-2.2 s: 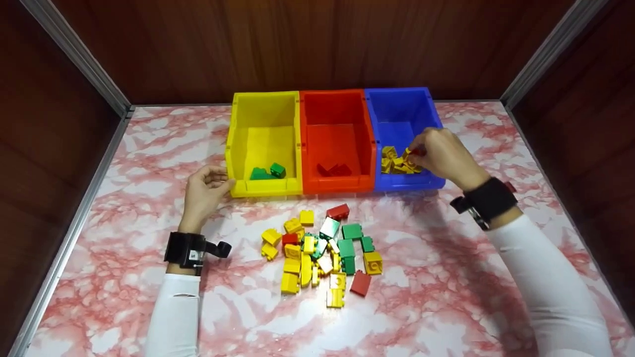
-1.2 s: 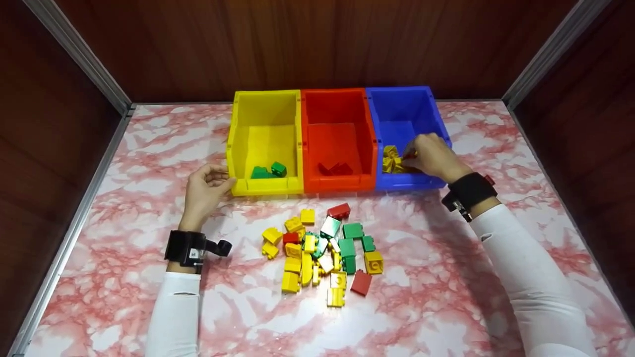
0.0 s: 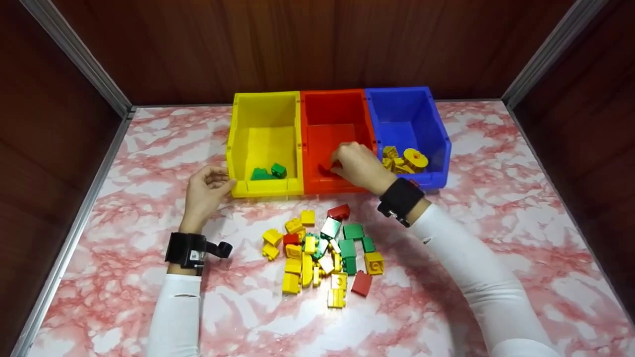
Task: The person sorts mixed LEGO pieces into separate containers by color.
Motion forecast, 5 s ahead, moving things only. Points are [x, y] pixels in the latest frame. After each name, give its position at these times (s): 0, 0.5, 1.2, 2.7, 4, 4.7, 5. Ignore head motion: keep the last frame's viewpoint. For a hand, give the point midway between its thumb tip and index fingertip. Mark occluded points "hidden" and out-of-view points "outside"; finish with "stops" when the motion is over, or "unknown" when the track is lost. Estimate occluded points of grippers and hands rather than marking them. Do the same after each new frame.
green brick: [353, 232] [353, 232] [353, 231] [276, 172] stops
right hand: [335, 165] [339, 175] [352, 229] [275, 174] [310, 186] [367, 242] [366, 242]

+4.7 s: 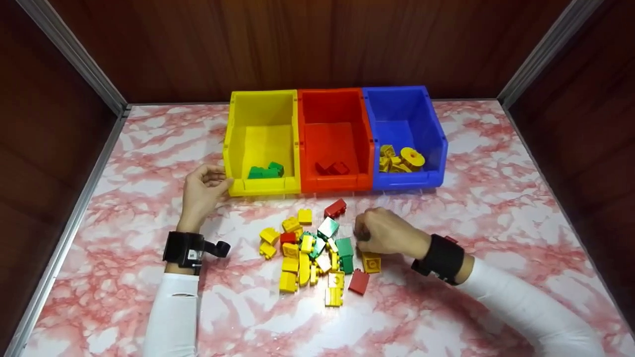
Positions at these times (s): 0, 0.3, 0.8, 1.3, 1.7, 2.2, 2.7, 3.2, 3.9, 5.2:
small green brick: [363, 236] [363, 236] [352, 205] [301, 174] [256, 172] [255, 173] [261, 173] stops
square yellow brick: [371, 263] [371, 263] [371, 263] [371, 263] [371, 263] [371, 263] [371, 263] [371, 263] [374, 257] [397, 155]
right hand: [364, 240] [363, 241] [348, 209] [296, 176] [261, 172] [260, 168] [301, 184] [362, 247] [371, 258] [397, 155]

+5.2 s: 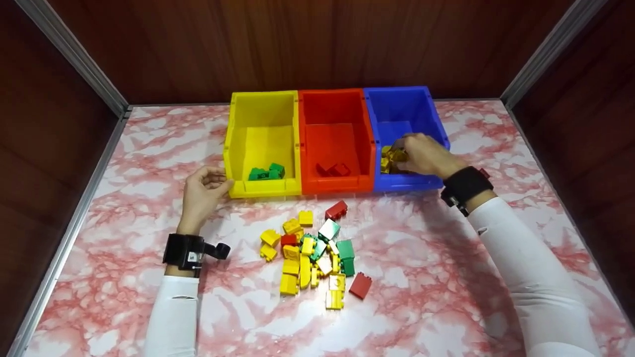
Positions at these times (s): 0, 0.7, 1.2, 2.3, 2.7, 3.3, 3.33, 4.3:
wide red brick: [360, 286] [360, 286] [360, 285] [361, 220] [340, 172] [328, 159] [328, 159] [335, 167]
right hand: [398, 156] [384, 202] [359, 275] [357, 218] [339, 172] [329, 162] [329, 162] [335, 217]

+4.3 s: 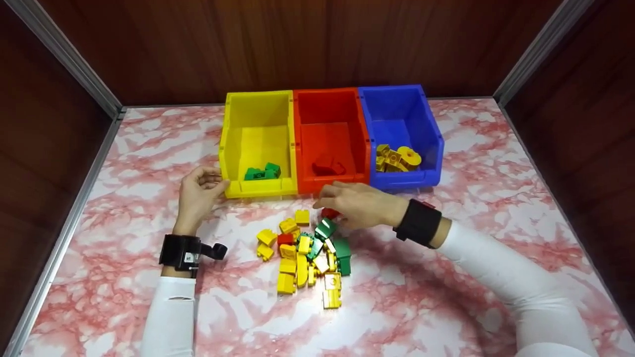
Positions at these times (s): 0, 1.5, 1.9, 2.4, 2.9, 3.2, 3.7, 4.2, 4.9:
long red brick: [330, 211] [341, 167] [345, 168] [350, 169] stops
green brick: [325, 228] [325, 228] [325, 228] [325, 226] [321, 223] [316, 211] [283, 170] [268, 169] [267, 167]
right hand: [331, 215] [335, 165] [329, 180] [320, 224] [323, 230] [317, 217] [279, 178] [272, 170] [283, 186]

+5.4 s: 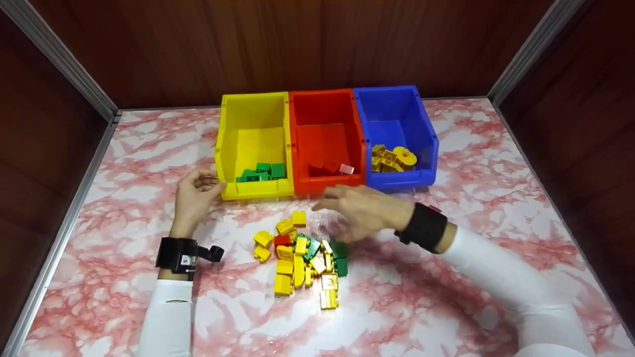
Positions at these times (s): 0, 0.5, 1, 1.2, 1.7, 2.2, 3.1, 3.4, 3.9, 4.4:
green brick: [338, 249] [337, 247] [331, 232] [320, 217] [284, 179] [271, 169] [276, 171] stops
yellow brick: [299, 218] [299, 218] [299, 218] [299, 218] [299, 218] [299, 218] [299, 218] [299, 218] [297, 217] [334, 210]
right hand: [328, 223] [339, 249] [332, 234] [320, 219] [283, 182] [275, 166] [279, 194] [292, 210] [300, 220] [332, 214]

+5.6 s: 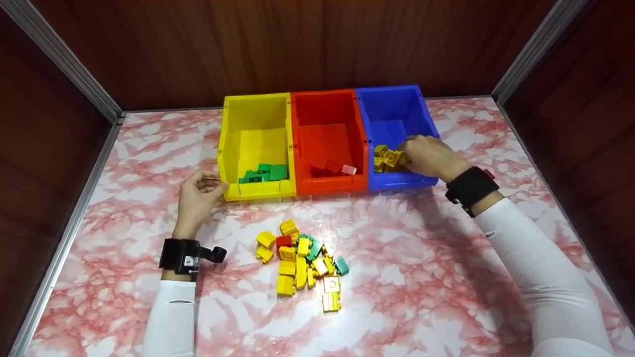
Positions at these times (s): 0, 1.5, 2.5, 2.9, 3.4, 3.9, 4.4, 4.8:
small yellow brick: [303, 247] [304, 248] [385, 180] [406, 165] [404, 167] stops
right hand: [409, 158] [307, 251] [389, 182] [407, 161] [385, 173] [342, 235] [333, 255] [338, 246]

